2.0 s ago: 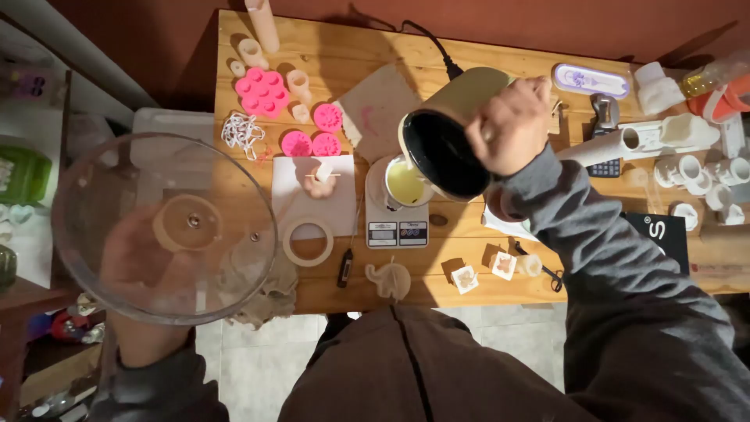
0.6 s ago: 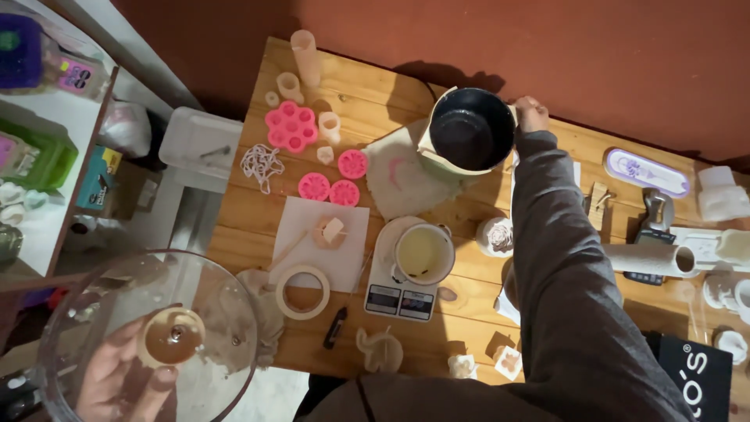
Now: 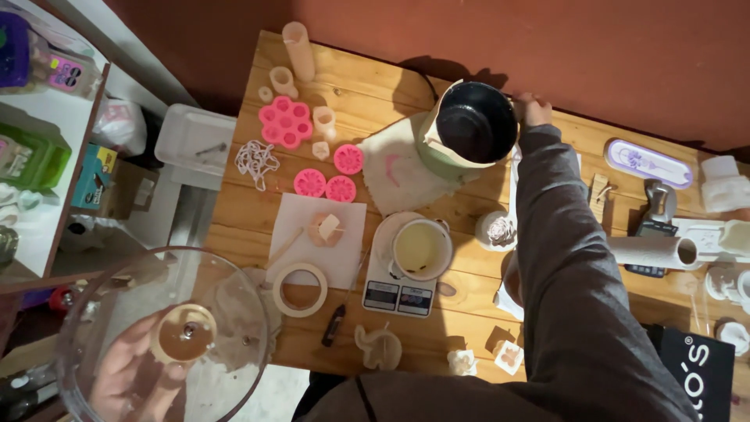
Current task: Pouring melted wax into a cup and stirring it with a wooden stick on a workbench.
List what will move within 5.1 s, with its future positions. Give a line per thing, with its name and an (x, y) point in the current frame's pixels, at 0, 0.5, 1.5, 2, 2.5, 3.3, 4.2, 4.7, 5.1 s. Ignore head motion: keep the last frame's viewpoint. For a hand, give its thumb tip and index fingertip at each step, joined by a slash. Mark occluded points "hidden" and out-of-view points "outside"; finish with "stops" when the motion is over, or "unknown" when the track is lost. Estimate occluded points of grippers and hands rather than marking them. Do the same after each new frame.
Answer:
green electric melting pot: (471, 129) (456, 144) stops
glass lid with knob: (168, 338) (295, 212) (477, 119) (491, 127) hidden hidden hidden hidden hidden
wooden stirring stick: (286, 246) (286, 246) (286, 246) (286, 246) (286, 246) (286, 246) (286, 246) (296, 235) (288, 230)
translucent elephant mold: (379, 347) (379, 347) (379, 347) (379, 347) (379, 347) (434, 334) (466, 310) stops
left hand: (186, 371)/(162, 317) (289, 274)/(288, 215) (510, 131)/(518, 130) (527, 136)/(550, 136) (379, 358)/(393, 349) (243, 389)/(250, 383) (260, 291)/(257, 287) (293, 239)/(288, 233) (285, 234)/(285, 229)
right hand: (522, 91)/(525, 93) (630, 148)/(642, 131) outside outside (451, 377)/(453, 368) (463, 346)/(462, 347) (394, 353)/(400, 348) (376, 380)/(384, 375) (378, 380)/(383, 373)

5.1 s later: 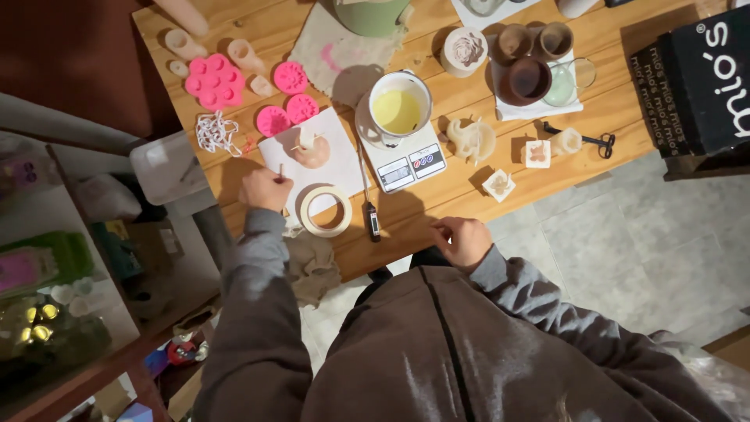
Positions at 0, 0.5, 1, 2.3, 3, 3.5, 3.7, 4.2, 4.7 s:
white enamel cup: (400, 104) (400, 104) (400, 104) (404, 115) (409, 143) (418, 184) (429, 198) (441, 208) (466, 224)
wooden stirring stick: (281, 175) (413, 243) (446, 227) (450, 77) (429, 123) (444, 162) (452, 182) (476, 243) (516, 275)
left hand: (283, 182)/(280, 179) (405, 253)/(405, 247) (435, 221)/(431, 219) (387, 142)/(395, 144) (386, 176)/(395, 176) (388, 217)/(396, 210) (396, 232)/(406, 223) (406, 245)/(417, 233) (435, 269)/(441, 266)
right hand: (434, 235)/(436, 229) (410, 258)/(408, 238) (488, 194)/(474, 201) (457, 91)/(460, 87) (443, 141)/(431, 136) (439, 217)/(428, 215) (446, 214)/(445, 214) (486, 255)/(485, 256) (526, 303)/(530, 301)

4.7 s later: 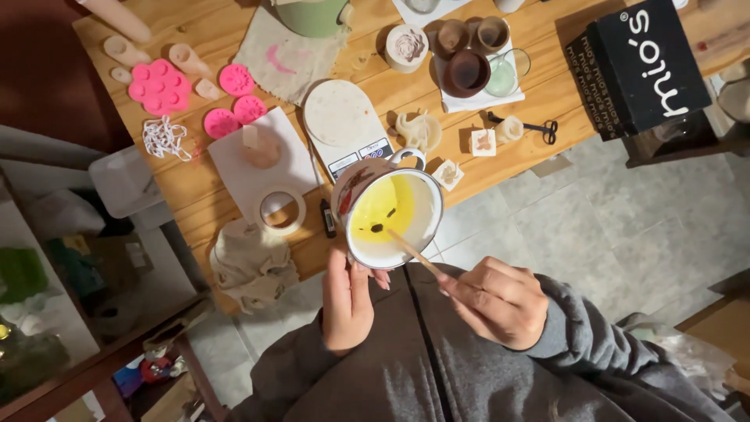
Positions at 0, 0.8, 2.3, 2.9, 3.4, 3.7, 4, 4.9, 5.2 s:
wooden stirring stick: (417, 254) (422, 251) (443, 236) (428, 235) (423, 236) (423, 238) (423, 240) (429, 208) (405, 238)
left hand: (363, 262)/(370, 259) (374, 265)/(377, 264) (372, 268)/(375, 268) (375, 268)/(376, 267) (374, 267)/(377, 264) (374, 268)/(375, 267) (374, 268)/(375, 268) (369, 262)/(377, 265) (363, 259)/(366, 238)
right hand: (447, 286)/(447, 283) (449, 279)/(451, 274) (478, 272)/(481, 265) (469, 255)/(466, 246) (454, 253)/(450, 244) (451, 254)/(447, 245) (450, 257)/(444, 248) (455, 228)/(453, 228) (423, 241)/(421, 239)

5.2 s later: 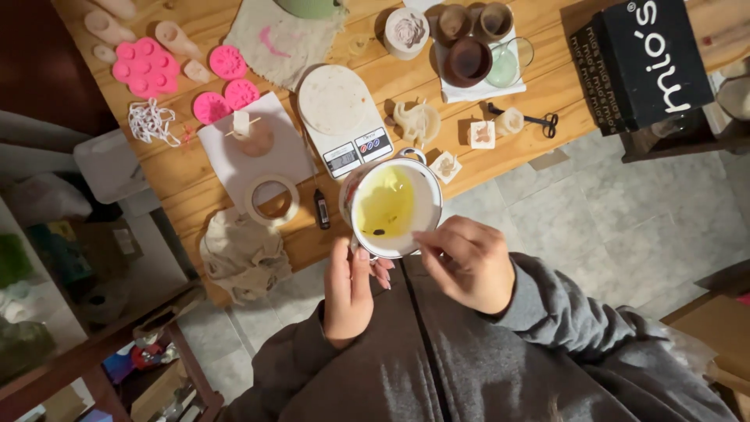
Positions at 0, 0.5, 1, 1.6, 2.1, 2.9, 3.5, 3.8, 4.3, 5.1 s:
white enamel cup: (395, 207) (390, 212) (384, 218) (376, 212) (375, 217) (340, 211) (348, 211) stops
left hand: (361, 254)/(365, 232) (357, 250)/(372, 241) (352, 251)/(368, 256) (351, 252)/(364, 245) (350, 257)/(361, 240) (313, 249)/(328, 242) (321, 246)/(335, 242) (319, 248)/(332, 243) (319, 250)/(335, 249) (319, 250)/(333, 241)
right hand: (424, 239)/(422, 237) (391, 235)/(400, 244) (411, 230)/(424, 243) (402, 247)/(419, 256) (382, 244)/(398, 251) (364, 248)/(364, 246) (369, 252)/(369, 252) (362, 250)/(350, 247) (371, 227)/(366, 224) (362, 258)/(354, 251)

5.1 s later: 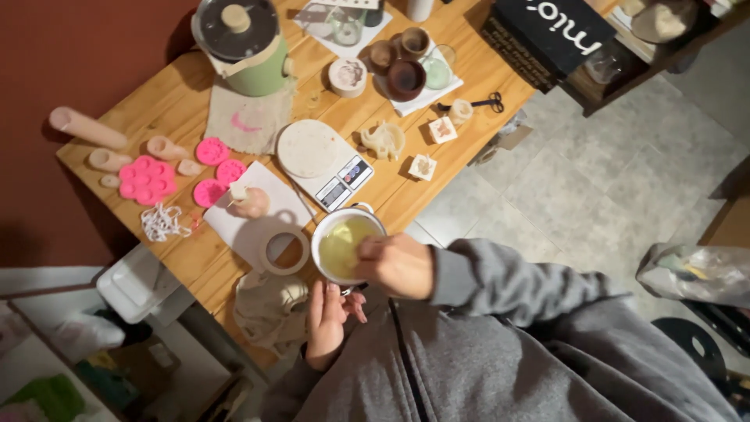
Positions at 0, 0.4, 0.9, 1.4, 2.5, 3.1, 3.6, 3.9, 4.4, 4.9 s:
white enamel cup: (348, 246) (353, 248) (353, 250) (353, 250) (369, 256) (368, 255) (344, 252) (332, 252) stops
wooden stirring stick: hidden hidden hidden hidden hidden hidden (361, 254) (355, 253) (353, 240) (352, 242)
left hand: (332, 287)/(342, 275) (336, 289)/(349, 283) (337, 288)/(351, 282) (333, 286)/(353, 280) (344, 285)/(358, 292) (342, 283)/(357, 291) (315, 261)/(321, 269) (306, 255)/(307, 260) stops
right hand: (367, 275)/(359, 271) (389, 265)/(380, 261) (363, 272)/(358, 271) (378, 255)/(371, 254) (350, 237)/(369, 244) (353, 235)/(361, 242) (383, 256)/(381, 256) (377, 249)/(372, 252) (373, 233)/(370, 235) (372, 235)/(369, 235)

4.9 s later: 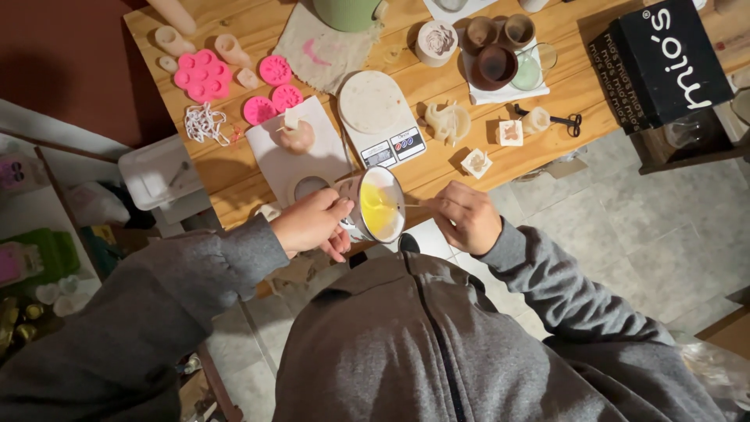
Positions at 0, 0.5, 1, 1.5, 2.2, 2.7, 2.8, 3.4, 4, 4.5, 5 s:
wooden stirring stick: (407, 206) (406, 193) (405, 197) (409, 202) (407, 194) (408, 186) (408, 208) (412, 206) (411, 209) (409, 208) (413, 199)
left hand: (351, 200)/(347, 210) (352, 202)/(348, 211) (352, 201)/(348, 213) (351, 200)/(348, 211) (353, 200)/(348, 210) (352, 201)/(349, 213) (352, 200)/(349, 214) (353, 219)/(351, 229) (357, 226)/(356, 234) stops
right hand: (430, 206)/(425, 205) (431, 197)/(425, 194) (428, 200)/(425, 199) (423, 207)/(424, 206) (426, 198)/(428, 197) (429, 191)/(427, 189) (425, 208)/(425, 207) (434, 214)/(430, 212) (429, 214)/(425, 213) (427, 216)/(426, 216) (436, 212)/(432, 208)

